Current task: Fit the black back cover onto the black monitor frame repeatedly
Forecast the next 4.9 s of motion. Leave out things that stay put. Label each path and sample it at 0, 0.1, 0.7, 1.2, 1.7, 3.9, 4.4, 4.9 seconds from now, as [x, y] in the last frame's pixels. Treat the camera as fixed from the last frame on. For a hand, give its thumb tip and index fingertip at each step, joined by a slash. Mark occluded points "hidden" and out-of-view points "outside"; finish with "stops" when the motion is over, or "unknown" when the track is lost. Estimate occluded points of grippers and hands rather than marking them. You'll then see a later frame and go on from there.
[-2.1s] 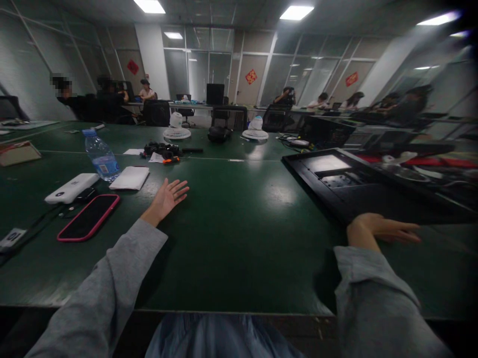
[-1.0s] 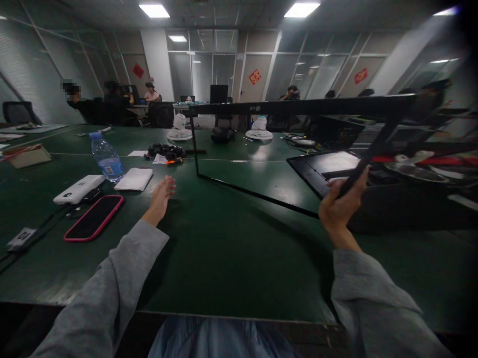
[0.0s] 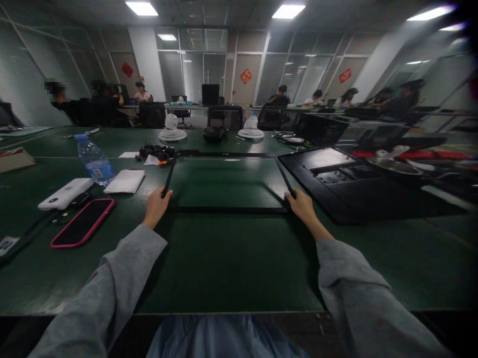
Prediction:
black monitor frame: [229, 182] [228, 183] [226, 189] [226, 191] [228, 190] [223, 157] [226, 157] [233, 174]
black monitor back cover: [353, 183] [353, 183] [353, 183] [353, 183] [353, 183] [307, 173] [236, 181] [234, 178]
left hand: [172, 191]/[171, 190] [171, 191]/[170, 190] [171, 195]/[168, 193] [170, 194]/[167, 190] [192, 205]/[191, 198] [182, 190]/[179, 188] [180, 190]/[177, 187] [192, 198]/[189, 194]
right hand: [287, 193]/[287, 191] [286, 194]/[287, 191] [286, 197]/[287, 193] [285, 196]/[287, 192] [287, 198]/[287, 191] [313, 196]/[342, 188] [295, 185]/[295, 179] [294, 187]/[295, 180]

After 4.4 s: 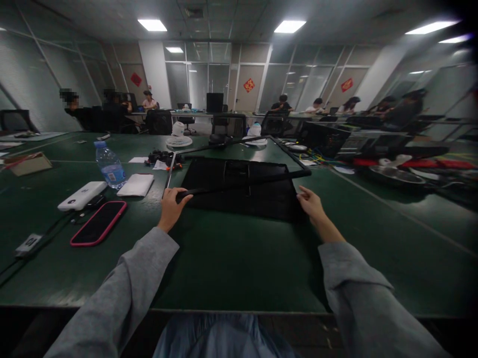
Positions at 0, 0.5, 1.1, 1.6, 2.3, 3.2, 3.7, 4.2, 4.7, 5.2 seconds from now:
black monitor frame: [233, 164] [239, 180] [239, 185] [239, 185] [235, 188] stops
left hand: [189, 194]/[186, 192] [200, 202]/[196, 198] [201, 206]/[197, 203] [200, 202]/[195, 205] [178, 192]/[175, 190] stops
right hand: [298, 192]/[299, 186] [298, 194]/[298, 187] [298, 204]/[299, 194] [296, 202]/[298, 194] [293, 198]/[294, 193] [294, 194]/[293, 194] [294, 194]/[294, 192] [298, 194]/[295, 193] [293, 196]/[295, 194] [293, 197]/[297, 194]

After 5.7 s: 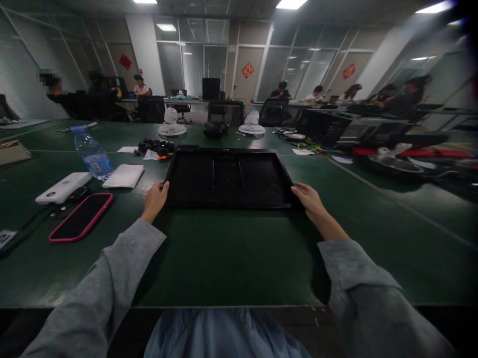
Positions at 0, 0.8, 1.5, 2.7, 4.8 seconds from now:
black monitor back cover: [229, 179] [229, 179] [227, 180] hidden [326, 175]
left hand: [167, 183]/[166, 182] [172, 184]/[166, 181] [163, 181]/[155, 175] [159, 179]/[137, 167] [167, 181]/[164, 175]
right hand: [289, 186]/[293, 183] [286, 191]/[289, 183] [278, 187]/[282, 176] unknown

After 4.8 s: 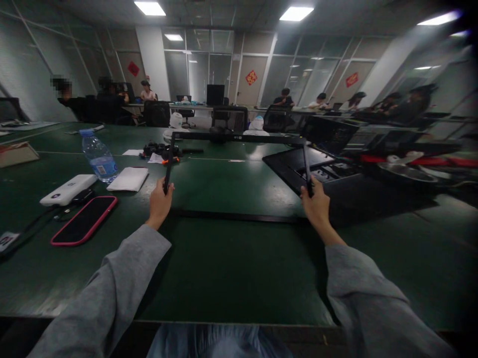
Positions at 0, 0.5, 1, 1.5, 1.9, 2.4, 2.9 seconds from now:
black monitor frame: [238, 177] [231, 188] [231, 187] [231, 186] [231, 185] [232, 189] [233, 189]
left hand: [172, 185]/[169, 179] [172, 190]/[171, 186] stops

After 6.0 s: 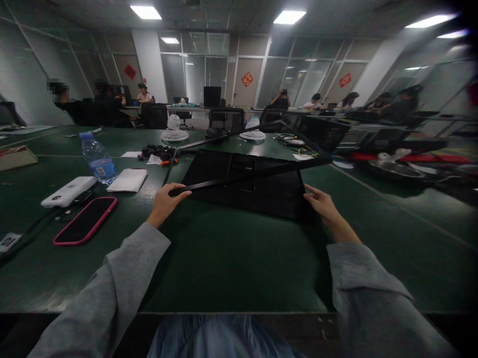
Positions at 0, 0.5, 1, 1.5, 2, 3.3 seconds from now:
black monitor frame: [243, 154] [244, 175] [246, 176] [241, 181] [234, 183] [232, 183]
black monitor back cover: [244, 183] [244, 180] [244, 180] [240, 182] [234, 184] [233, 184]
left hand: [190, 191]/[185, 189] [199, 200]/[195, 195] [199, 199]/[197, 195] [202, 200]/[191, 204] [177, 188]/[168, 180] [174, 185]/[171, 184]
right hand: [303, 194]/[302, 186] [301, 190]/[304, 182] [308, 193]/[308, 181] [302, 193]/[303, 183] [297, 193]/[296, 183] [293, 193]/[293, 185]

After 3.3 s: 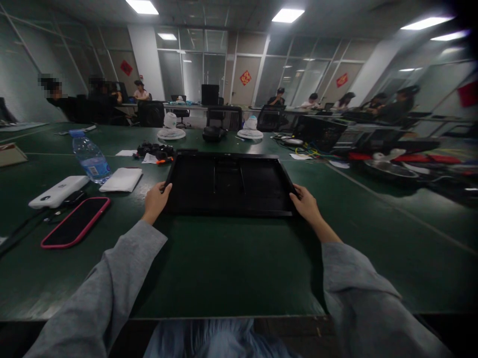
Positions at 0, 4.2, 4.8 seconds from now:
black monitor frame: [229, 183] [240, 160] [230, 184]
black monitor back cover: [229, 184] [351, 186] [351, 186]
left hand: [170, 185]/[167, 183] [173, 183]/[170, 178] [174, 191]/[173, 193]
right hand: [290, 193]/[290, 184] [300, 187]/[310, 177] [290, 196]/[290, 190]

